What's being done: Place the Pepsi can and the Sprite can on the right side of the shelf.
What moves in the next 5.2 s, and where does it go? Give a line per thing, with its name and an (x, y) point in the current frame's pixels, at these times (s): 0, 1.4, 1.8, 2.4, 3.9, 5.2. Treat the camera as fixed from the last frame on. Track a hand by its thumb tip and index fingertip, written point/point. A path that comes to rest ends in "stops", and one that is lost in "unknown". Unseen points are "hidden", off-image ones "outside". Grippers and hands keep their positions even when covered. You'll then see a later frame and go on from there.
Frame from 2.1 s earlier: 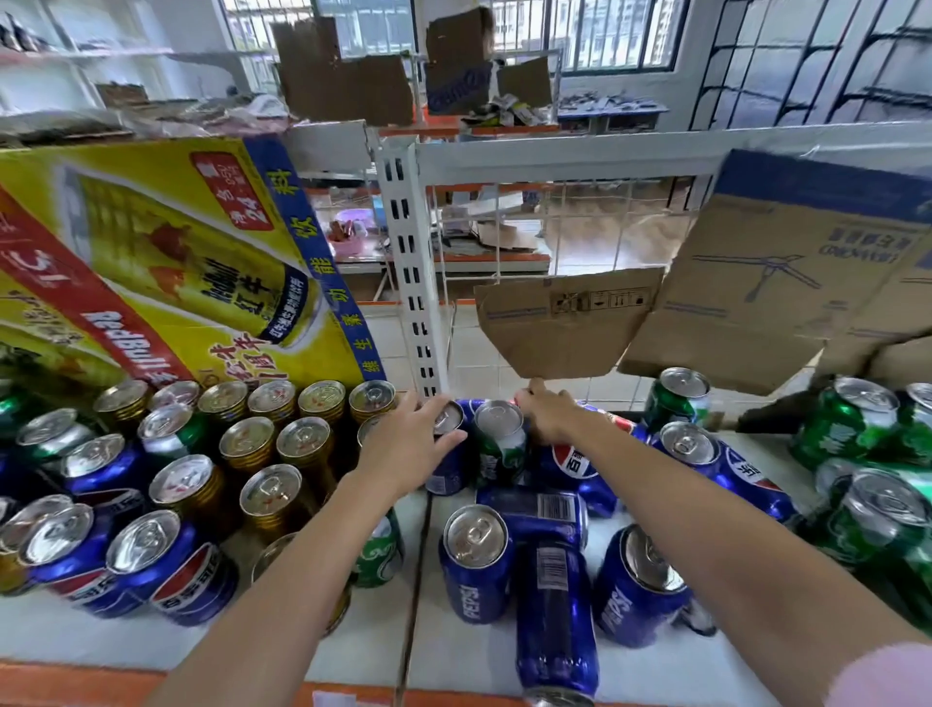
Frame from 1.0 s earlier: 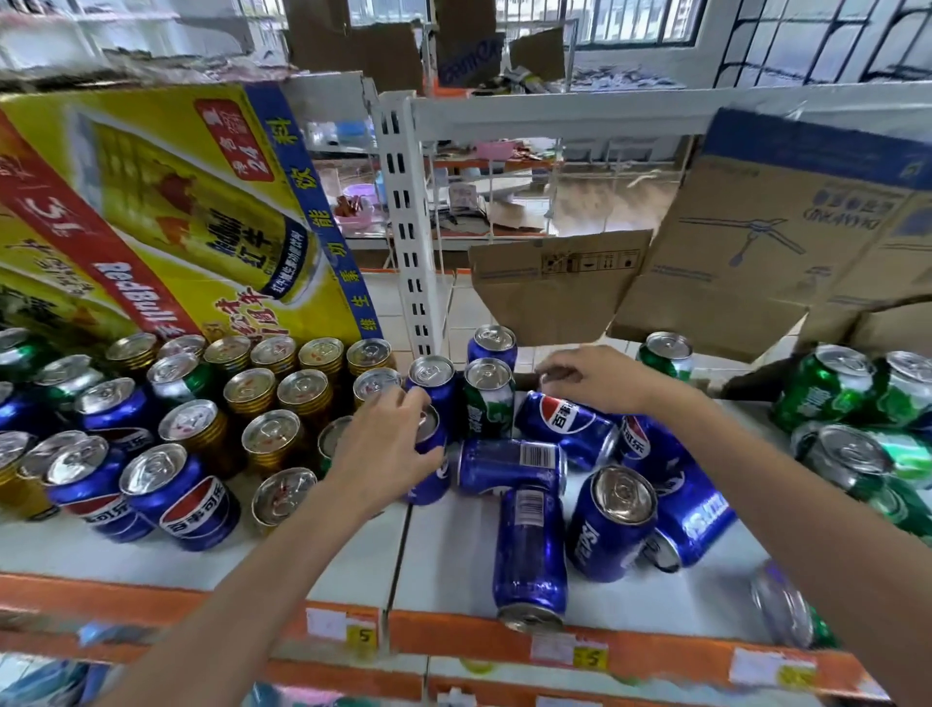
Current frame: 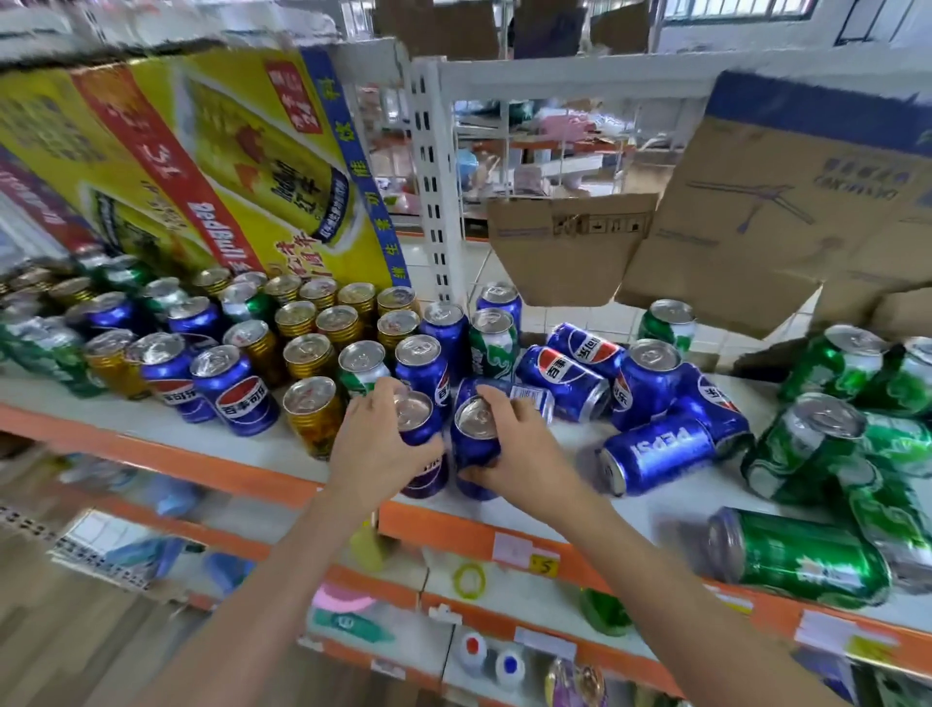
blue Pepsi can: (421, 443) (397, 427) stops
blue Pepsi can: (517, 399) (521, 397) (501, 380) hidden (494, 387) (494, 387)
blue Pepsi can: (564, 382) (569, 386) (526, 370) (549, 397) (554, 387) (554, 387)
blue Pepsi can: (655, 453) (655, 453) (655, 453) (655, 453) (680, 450) (640, 449)
left hand: (444, 435)/(407, 391) (540, 376)/(517, 351) (523, 371)/(493, 328) (582, 379)/(556, 348) (679, 493)/(652, 427) (671, 452)/(626, 391)
right hand: (462, 472)/(475, 384) (564, 352)/(567, 347) (513, 390)/(524, 342) (591, 330)/(588, 318) (732, 399)/(692, 374) (738, 417)/(738, 409)

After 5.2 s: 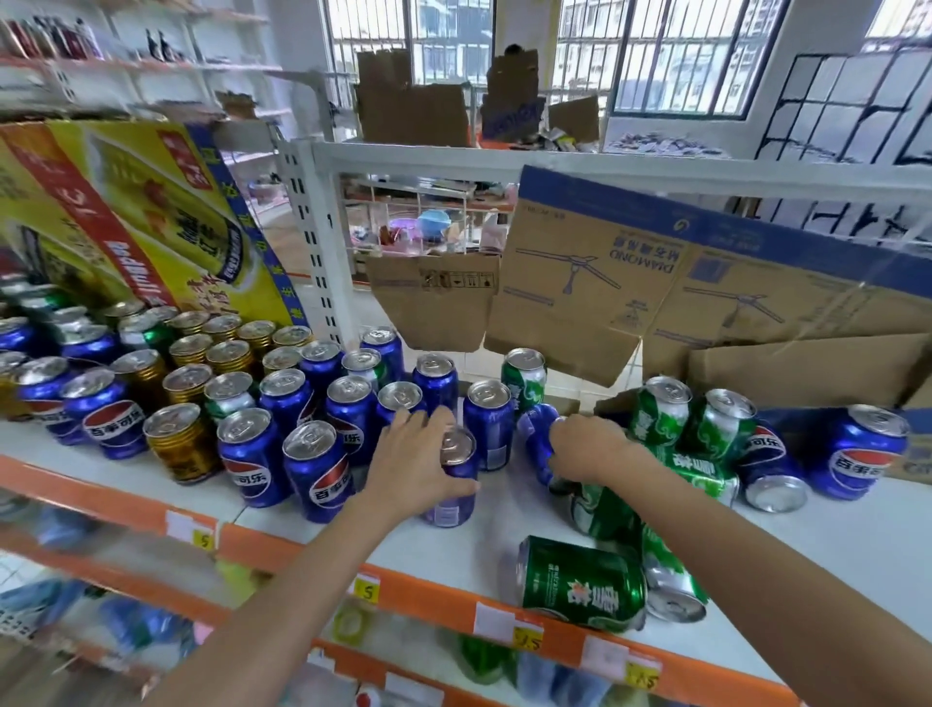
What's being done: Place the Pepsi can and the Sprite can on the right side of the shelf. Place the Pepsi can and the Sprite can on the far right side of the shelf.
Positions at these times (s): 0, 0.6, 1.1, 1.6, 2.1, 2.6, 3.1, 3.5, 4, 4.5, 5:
blue Pepsi can: (543, 443) (561, 434) (573, 425) stops
blue Pepsi can: (767, 466) (767, 466) (767, 466) (767, 466) (767, 466) (767, 466) (767, 466) (767, 466) (767, 466) (801, 464) (895, 568)
green Sprite can: (581, 583) (581, 583) (579, 558) (543, 522) (537, 510) (542, 506) (535, 513) stops
green Sprite can: (604, 507) (604, 507) (609, 479) stops
green Sprite can: (671, 571) (671, 571) (671, 571) (671, 571) (669, 553) (669, 553) (701, 555) (711, 548) (720, 523) (717, 508) (702, 523)
green Sprite can: (699, 478) (699, 478) (699, 478) (699, 478) (699, 478) (699, 478) (682, 480) (697, 486) (758, 493) stops
left hand: (481, 481)/(453, 424) (518, 457)/(511, 413) (580, 592)/(571, 505) (588, 550)/(546, 468) (565, 545)/(530, 466) (579, 517)/(560, 457) (754, 606)/(704, 529) (743, 538)/(704, 474) (757, 518)/(712, 473) (745, 523)/(715, 461) outside/(830, 540)
right hand: (554, 452)/(562, 446) (545, 418)/(569, 385) (606, 478)/(607, 426) (609, 501)/(609, 427) (680, 533)/(657, 505) (651, 595)/(662, 497) (716, 505)/(699, 450) (714, 527)/(711, 463) (759, 479)/(753, 434) (793, 482)/(832, 458) outside/(919, 560)

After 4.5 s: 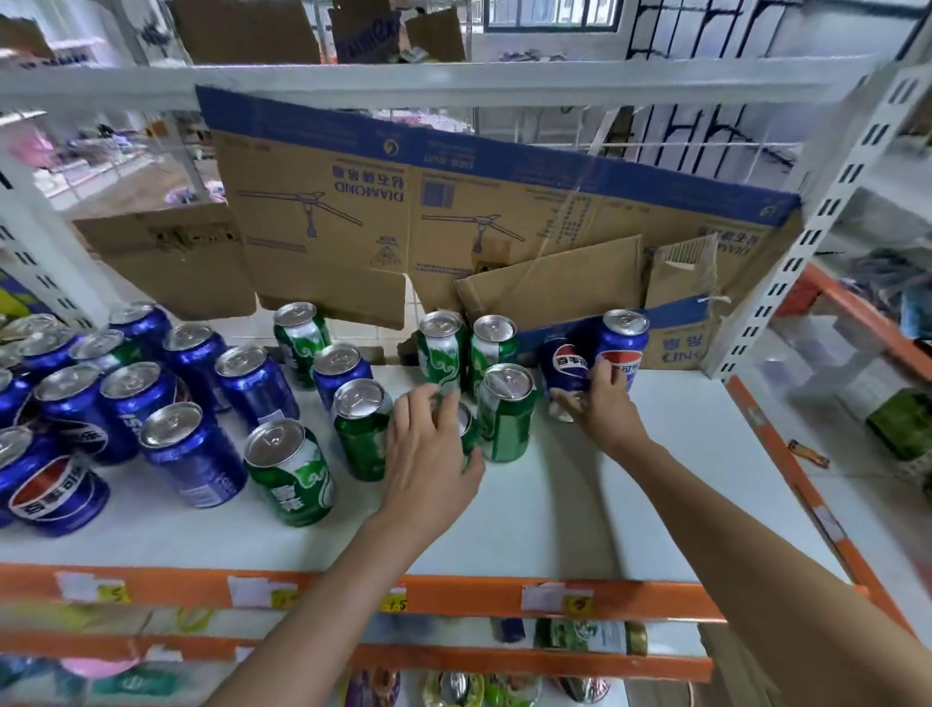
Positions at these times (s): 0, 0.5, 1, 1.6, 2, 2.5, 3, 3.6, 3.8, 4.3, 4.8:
blue Pepsi can: (566, 375) (623, 453) (635, 442) (618, 436) (632, 437) (697, 458) (752, 395) (718, 359) (717, 359) (720, 341) (720, 341)
blue Pepsi can: (620, 347) (620, 347) (620, 347) (620, 347) (620, 347) (621, 353) (661, 375) (660, 354) (660, 353) (666, 339) (666, 339)
green Sprite can: (460, 434) (449, 451) stops
left hand: (477, 444)/(454, 390) (648, 445)/(577, 439) (655, 441)/(614, 393) (634, 472)/(587, 412) (574, 416)/(593, 396) (648, 354)/(596, 329) (691, 381)/(648, 352) (683, 372)/(632, 333) (680, 372)/(632, 334) (653, 387)/(641, 374) (481, 451)/(440, 399)
right hand: (552, 393)/(589, 364) (645, 503)/(643, 441) (707, 502)/(706, 483) (697, 493)/(694, 468) (638, 456)/(624, 393) (668, 473)/(688, 414) (726, 406)/(757, 362) (701, 378)/(729, 350) (701, 378)/(730, 349) (676, 420)/(669, 404) (497, 431)/(496, 365)

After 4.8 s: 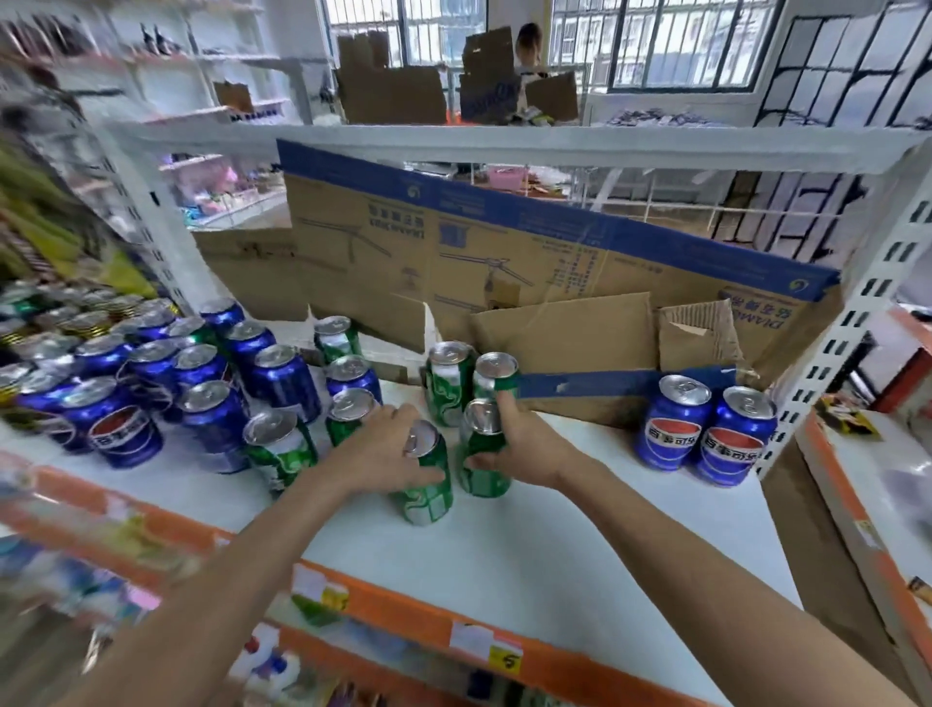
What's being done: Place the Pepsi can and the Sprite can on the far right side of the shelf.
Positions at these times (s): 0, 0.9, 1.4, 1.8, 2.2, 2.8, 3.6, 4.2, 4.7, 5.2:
green Sprite can: (424, 472) (597, 433) (672, 459) (675, 460) (666, 446) stops
green Sprite can: (485, 448) (652, 464) (743, 486) (739, 477) (746, 462) stops
green Sprite can: (450, 382) (450, 382) (450, 382) (450, 382) (450, 382) (454, 386) (658, 509) (679, 498) (659, 510) (659, 510)
green Sprite can: (497, 378) (497, 378) (497, 378) (497, 378) (496, 382) (501, 405) (736, 546) (752, 532) (770, 525) (770, 525)
left hand: (445, 475)/(424, 420) (635, 452)/(600, 410) (707, 474)/(660, 430) (701, 480)/(651, 435) (512, 404)/(512, 389) (473, 404)/(444, 372) (687, 556)/(647, 484) (706, 537)/(650, 474) (489, 460)/(488, 424) (307, 457)/(283, 401)
right hand: (467, 461)/(484, 398) (635, 472)/(668, 424) (724, 493)/(764, 452) (722, 483)/(766, 438) (558, 408)/(573, 378) (479, 407)/(512, 383) (703, 547)/(749, 505) (722, 537)/(779, 493) (482, 454)/(494, 404) (323, 434)/(356, 383)

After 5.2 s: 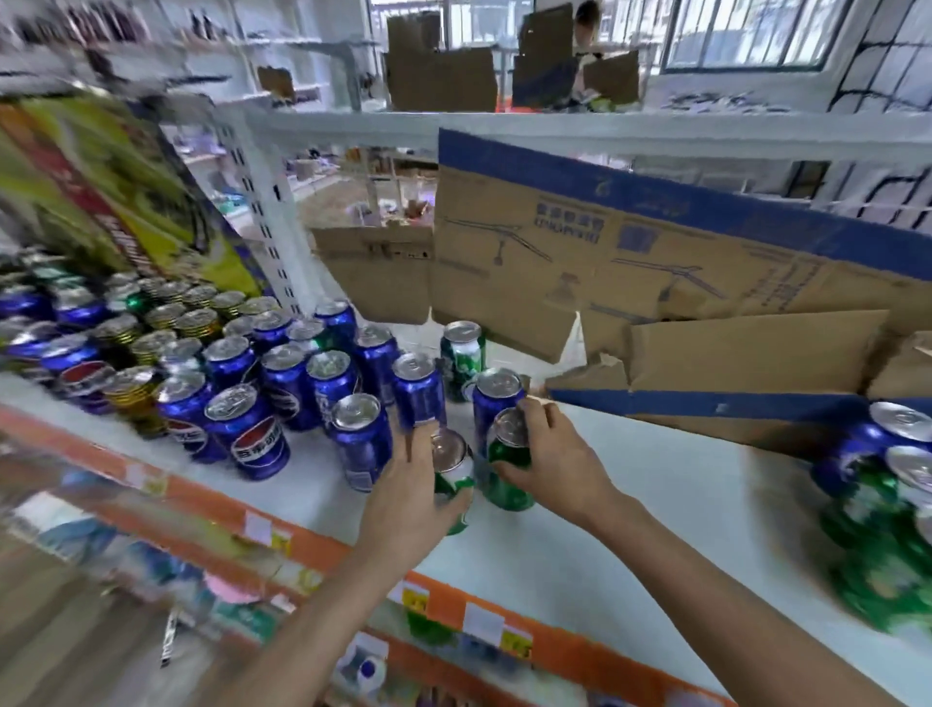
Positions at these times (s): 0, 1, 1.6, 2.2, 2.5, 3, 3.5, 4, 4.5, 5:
blue Pepsi can: (335, 383) (335, 383) (335, 383) (335, 383) hidden hidden hidden (338, 394) (541, 465) outside
blue Pepsi can: (418, 391) (418, 391) (425, 412) (555, 440) (706, 474) (733, 464) (735, 452) stops
blue Pepsi can: (361, 440) (361, 440) (361, 440) (361, 440) (361, 440) (361, 440) (361, 440) (361, 439) (605, 519) outside
blue Pepsi can: (497, 401) (497, 401) (495, 410) (616, 468) (796, 498) (796, 499) (807, 473) stops
green Sprite can: (450, 478) (738, 420) (738, 404) stops
green Sprite can: (510, 458) (799, 439) (813, 413) stops
left hand: (473, 484)/(440, 420) (748, 433)/(732, 375) (459, 380)/(454, 335) (577, 446)/(581, 379) (735, 480)/(743, 421) (733, 457)/(721, 406) (381, 383)/(382, 366) (349, 397)/(332, 341) (559, 491)/(565, 411) outside
right hand: (489, 459)/(514, 400) (787, 422)/(815, 381) (494, 406)/(518, 350) (595, 473)/(636, 426) (779, 494)/(820, 436) (743, 443)/(762, 396) (419, 434)/(425, 386) (337, 455)/(361, 403) (575, 527)/(617, 476) outside

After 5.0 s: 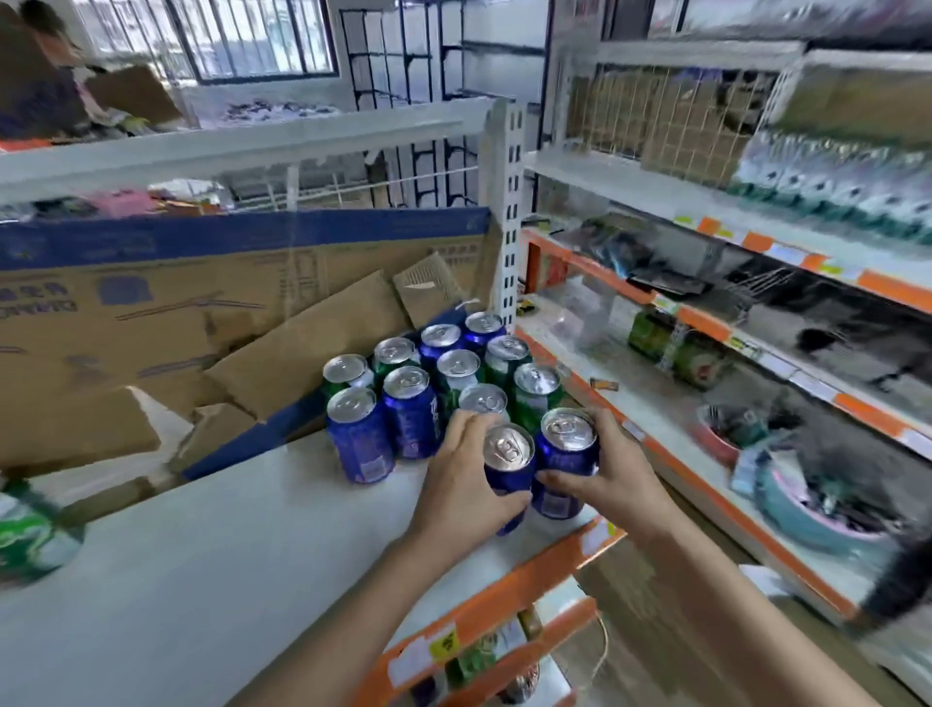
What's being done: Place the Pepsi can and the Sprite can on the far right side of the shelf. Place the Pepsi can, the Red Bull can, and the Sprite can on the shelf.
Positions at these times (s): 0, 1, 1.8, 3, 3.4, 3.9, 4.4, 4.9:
blue Pepsi can: hidden hidden outside (370, 470) (368, 475) (372, 477) (372, 477) hidden
blue Pepsi can: outside outside outside (430, 493) (419, 451) (413, 460) hidden hidden
left hand: (531, 486)/(509, 413) (83, 700)/(80, 678) outside (402, 507)/(360, 462) (394, 504)/(343, 463) (131, 693)/(117, 661) outside unknown
right hand: (538, 477)/(563, 421) (207, 655)/(184, 614) outside (416, 529)/(448, 479) (409, 488)/(438, 450) (348, 610)/(346, 583) outside/(12, 692) outside

